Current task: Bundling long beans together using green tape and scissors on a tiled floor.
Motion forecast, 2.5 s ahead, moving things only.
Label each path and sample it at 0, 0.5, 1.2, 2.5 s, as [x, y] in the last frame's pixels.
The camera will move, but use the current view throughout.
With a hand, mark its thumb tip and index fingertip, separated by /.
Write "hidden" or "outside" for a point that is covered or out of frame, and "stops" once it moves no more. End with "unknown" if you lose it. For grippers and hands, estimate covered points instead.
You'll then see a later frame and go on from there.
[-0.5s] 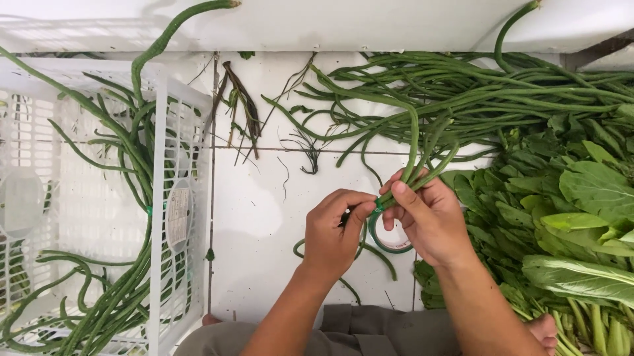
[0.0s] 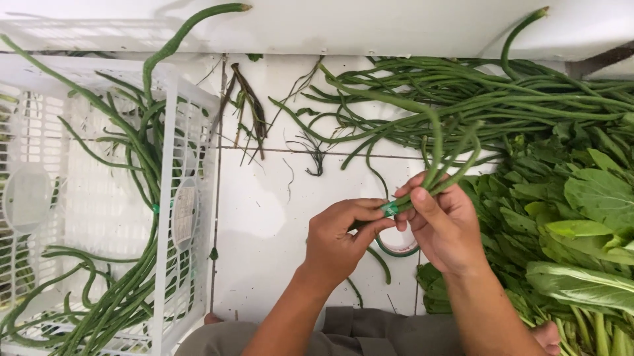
taped bundle of long beans: [390, 209] [376, 200] outside [113, 233]
left hand: [391, 218]/[384, 205] [373, 208]/[371, 197] outside [99, 264]/[97, 275]
right hand: [420, 189]/[413, 183] [417, 198]/[401, 166] [384, 203]/[373, 175] [365, 253]/[358, 222]

